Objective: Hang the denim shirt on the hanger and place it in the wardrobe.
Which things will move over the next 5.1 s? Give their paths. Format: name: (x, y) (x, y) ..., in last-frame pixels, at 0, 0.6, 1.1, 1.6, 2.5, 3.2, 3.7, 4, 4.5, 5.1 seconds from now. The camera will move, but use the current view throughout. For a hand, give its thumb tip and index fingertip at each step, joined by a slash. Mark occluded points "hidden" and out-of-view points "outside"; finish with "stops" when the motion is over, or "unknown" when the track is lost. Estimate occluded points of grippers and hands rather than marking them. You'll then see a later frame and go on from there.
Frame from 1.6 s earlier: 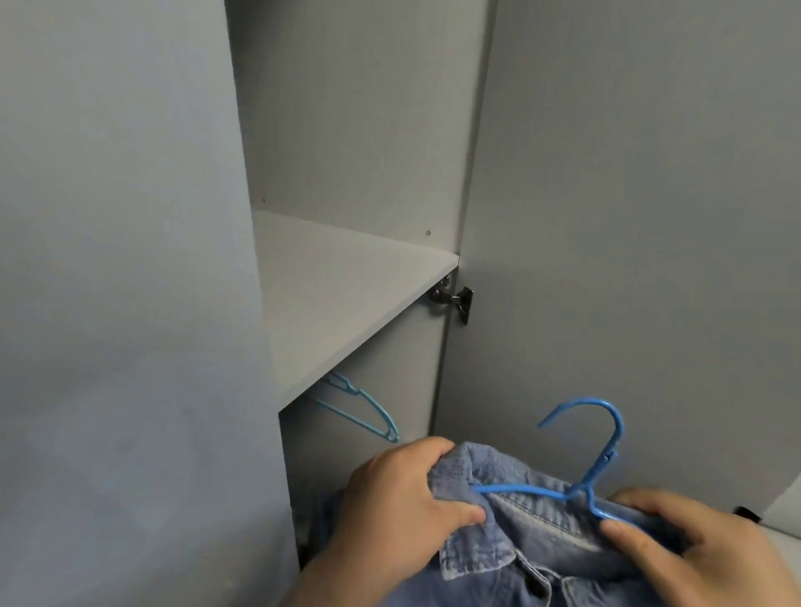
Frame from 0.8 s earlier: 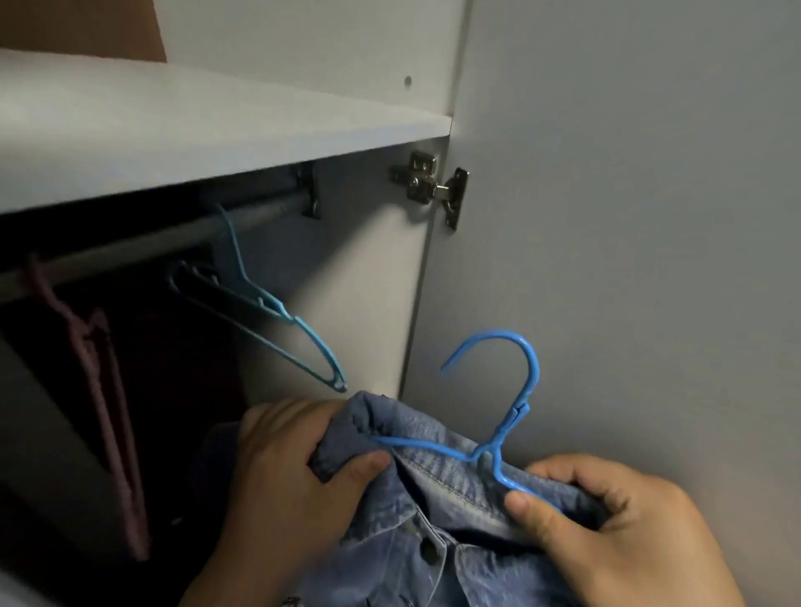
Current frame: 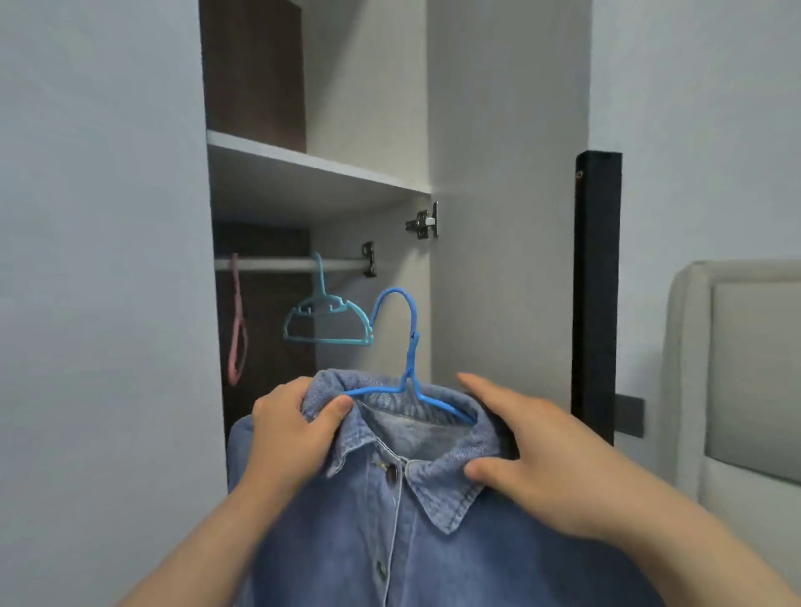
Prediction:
blue denim shirt: (400, 519) (385, 483) (380, 443) (378, 398) (357, 355) (360, 359) (355, 367) (352, 356) stops
dark blue wire hanger: (409, 378) (394, 367) (391, 336) (391, 311) (366, 284) (356, 287) stops
light blue plastic hanger: (325, 315) (325, 315) (325, 315) (335, 314) (330, 324) (328, 328) (321, 331) (312, 330) (335, 318) (335, 318)
left hand: (344, 395)/(333, 411) (352, 387)/(345, 393) (326, 304)/(328, 314) (328, 256)/(314, 259) (326, 260)/(303, 262) (319, 262)/(300, 262) (320, 264)/(300, 265) (321, 263)/(304, 255) (347, 284)/(332, 276) (155, 387)/(126, 311)
right hand: (457, 460)/(443, 370) (441, 396)/(467, 410) (438, 365)/(439, 368) (425, 339)/(426, 341) (387, 303)/(397, 315) (379, 302)/(383, 307) (383, 317)/(390, 319) (389, 321)/(393, 322) (385, 318)/(391, 298) (284, 372)/(290, 312)

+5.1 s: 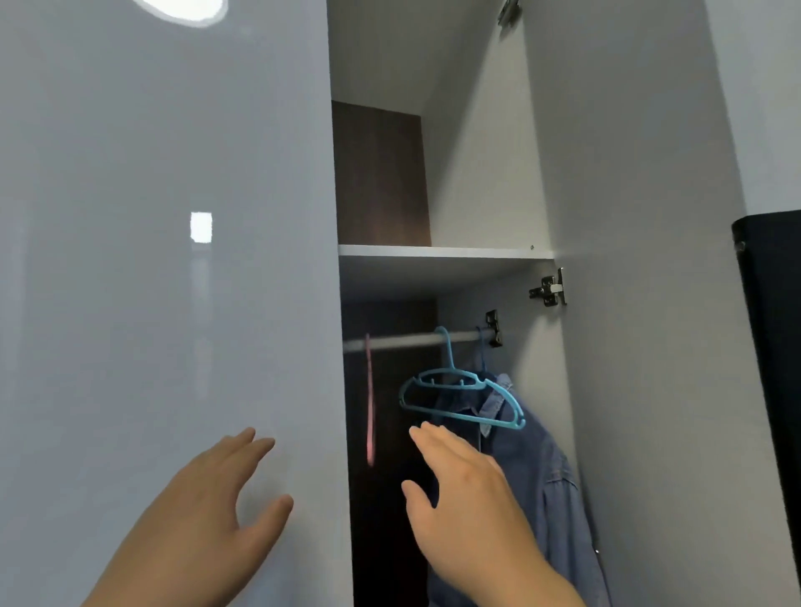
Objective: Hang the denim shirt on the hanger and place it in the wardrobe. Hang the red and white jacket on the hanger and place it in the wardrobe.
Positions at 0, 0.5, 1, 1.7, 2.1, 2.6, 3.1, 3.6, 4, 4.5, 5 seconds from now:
left hand: (290, 481)/(275, 409) (65, 600)/(76, 541) outside unknown
right hand: (399, 469)/(405, 405) (243, 544)/(241, 474) outside outside outside unknown

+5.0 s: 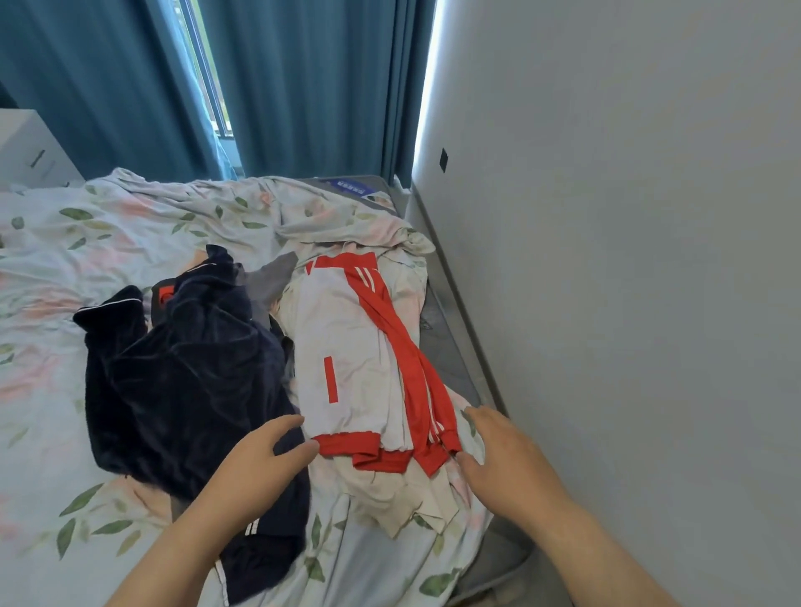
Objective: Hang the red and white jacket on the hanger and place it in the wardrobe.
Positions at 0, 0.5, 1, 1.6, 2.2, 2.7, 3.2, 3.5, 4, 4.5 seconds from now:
red and white jacket: (369, 360) (369, 360) (362, 366) (357, 364) (363, 386) (368, 472) (371, 493) (368, 486) (368, 484) (361, 474)
left hand: (316, 439)/(304, 407) (341, 420)/(323, 408) (331, 417)/(306, 416) (344, 420)/(342, 418) (351, 464)/(353, 461) unknown
right hand: (457, 449)/(453, 417) (409, 420)/(419, 396) (419, 408)/(424, 406) (372, 413)/(389, 406) (393, 455)/(387, 455) (385, 559)/(405, 583) (399, 513)/(420, 498) (368, 416)/(393, 395) (367, 431)/(362, 434) (384, 454)/(387, 420)

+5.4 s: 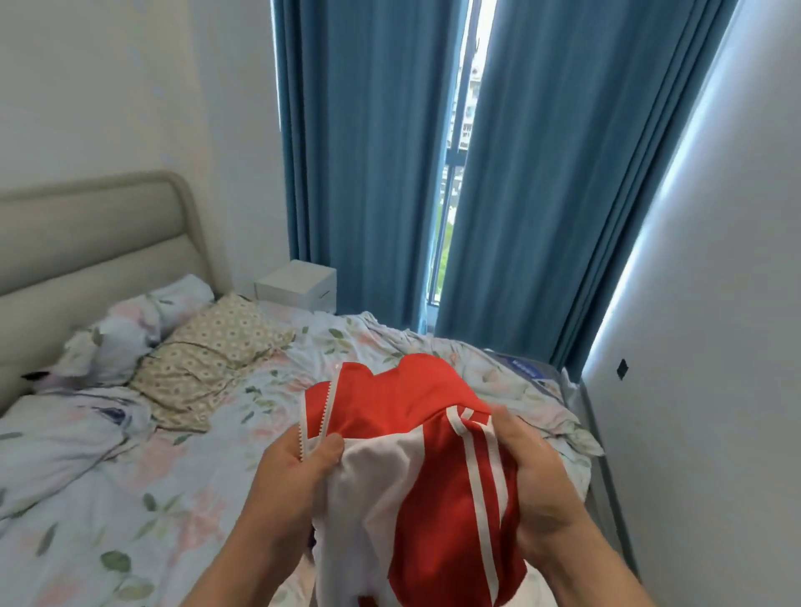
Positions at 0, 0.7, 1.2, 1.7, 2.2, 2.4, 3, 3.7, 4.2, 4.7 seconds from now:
red and white jacket: (407, 482) (374, 436) outside hidden hidden hidden outside outside outside outside
left hand: (343, 437)/(346, 446) (239, 489)/(264, 477) unknown
right hand: (478, 415)/(447, 412) (461, 397)/(462, 389) outside unknown

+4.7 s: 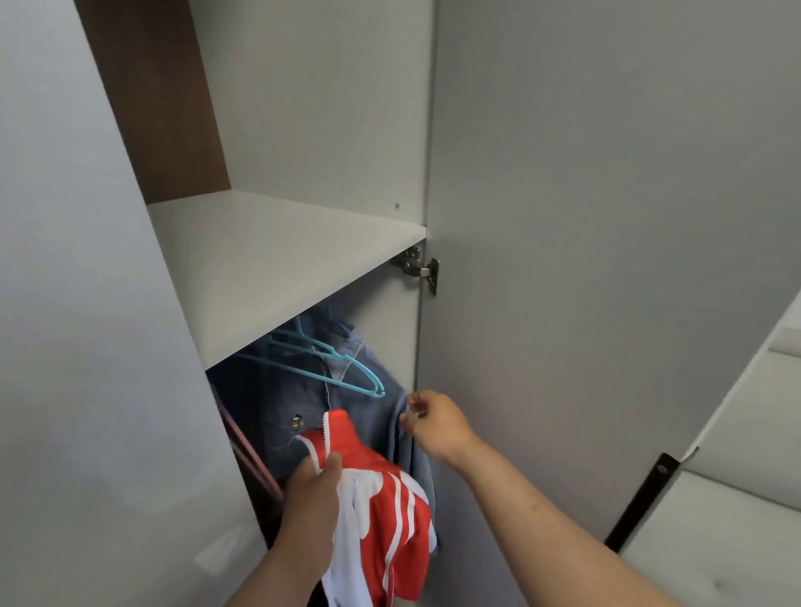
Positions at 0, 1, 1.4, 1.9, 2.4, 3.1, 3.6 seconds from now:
light blue plastic hanger: (313, 354) (319, 353) (325, 346) (354, 357) (217, 525) hidden hidden
red and white jacket: (369, 507) (357, 480) (352, 475) (370, 492) outside hidden hidden
left hand: (333, 453)/(336, 453) (314, 429)/(316, 423) (320, 426)/(320, 423) (347, 441)/(359, 436) (385, 557)/(416, 544) unknown
right hand: (405, 420)/(404, 417) (362, 372)/(368, 384) (367, 359)/(369, 375) (408, 430)/(388, 413) (400, 566)/(366, 526) unknown

